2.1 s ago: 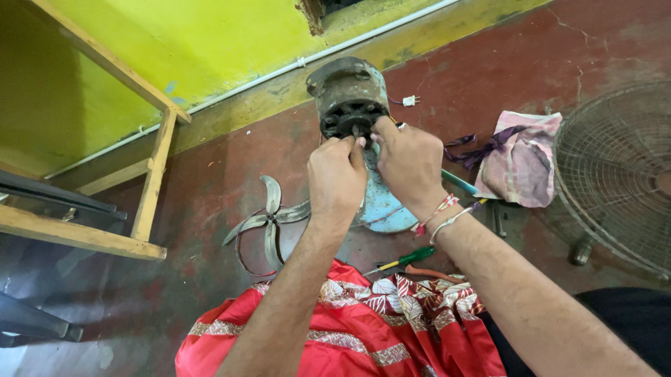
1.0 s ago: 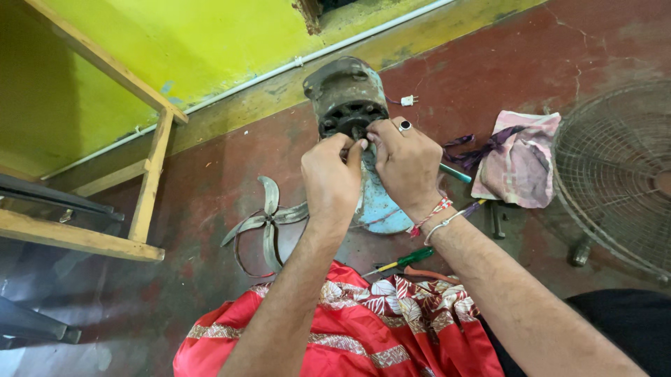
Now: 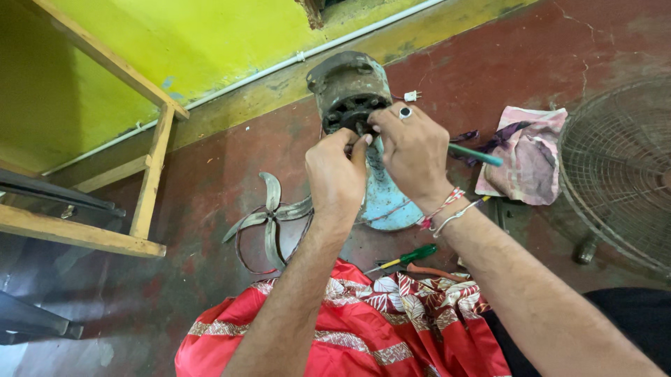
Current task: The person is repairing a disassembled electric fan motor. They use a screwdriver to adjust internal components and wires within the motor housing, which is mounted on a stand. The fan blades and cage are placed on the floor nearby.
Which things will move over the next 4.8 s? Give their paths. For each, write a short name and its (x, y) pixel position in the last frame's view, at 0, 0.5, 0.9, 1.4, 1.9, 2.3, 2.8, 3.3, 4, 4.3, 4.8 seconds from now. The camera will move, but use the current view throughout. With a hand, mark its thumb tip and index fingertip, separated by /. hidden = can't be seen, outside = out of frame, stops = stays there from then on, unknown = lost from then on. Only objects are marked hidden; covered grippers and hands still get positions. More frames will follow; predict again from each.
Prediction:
teal-handled metal file: (457, 150) (456, 170) (446, 194) (459, 176) (472, 155) (451, 172) (451, 167) (451, 161) (459, 147) (463, 136) (463, 139)
right hand: (383, 129)/(374, 122) (385, 132)/(385, 129) (378, 139)/(379, 130) (372, 137)/(373, 132) (399, 112)/(400, 106) (380, 133)/(382, 127) (370, 136)/(368, 134) (383, 126)/(383, 120) (390, 122)/(384, 118) (388, 119)/(381, 118) (388, 127)/(382, 124)

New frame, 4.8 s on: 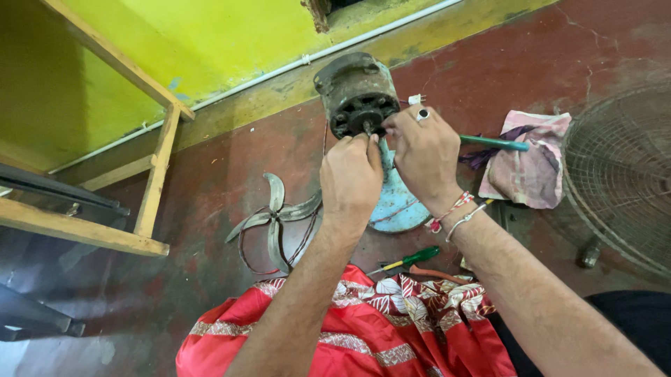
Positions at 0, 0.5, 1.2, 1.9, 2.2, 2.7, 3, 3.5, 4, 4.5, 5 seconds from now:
teal-handled metal file: (468, 139) (458, 174) (472, 142) (399, 170) (401, 171) (419, 148) (414, 163) (410, 188) (411, 187) (409, 185) (414, 178)
left hand: (374, 137)/(369, 148) (374, 137)/(369, 149) (375, 135)/(367, 146) (364, 117)/(362, 119) (353, 103)/(351, 105) (365, 116)/(324, 48) (361, 114)/(328, 63) (361, 115)/(329, 67) stops
right hand: (392, 127)/(387, 124) (387, 135)/(388, 129) (396, 125)/(391, 121) (385, 140)/(382, 135) (395, 158)/(379, 190) (431, 159)/(425, 180) (422, 174)/(415, 190) (410, 178)/(411, 188) (409, 176)/(409, 188) (408, 174)/(408, 188) (412, 170)/(413, 182)

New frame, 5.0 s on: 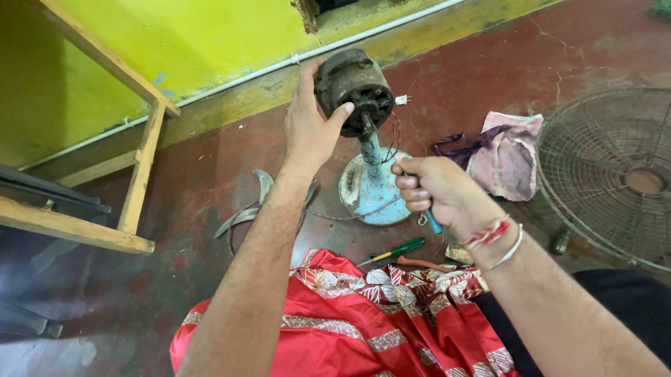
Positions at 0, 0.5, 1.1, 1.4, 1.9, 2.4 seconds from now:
teal-handled metal file: (401, 170) (402, 146) (421, 165) (415, 164) (415, 142) (409, 162)
right hand: (398, 162)/(400, 173) (412, 151)/(418, 171) (411, 154)/(419, 170) (409, 150)/(417, 165) (416, 153)/(418, 164) (407, 157)/(400, 175)

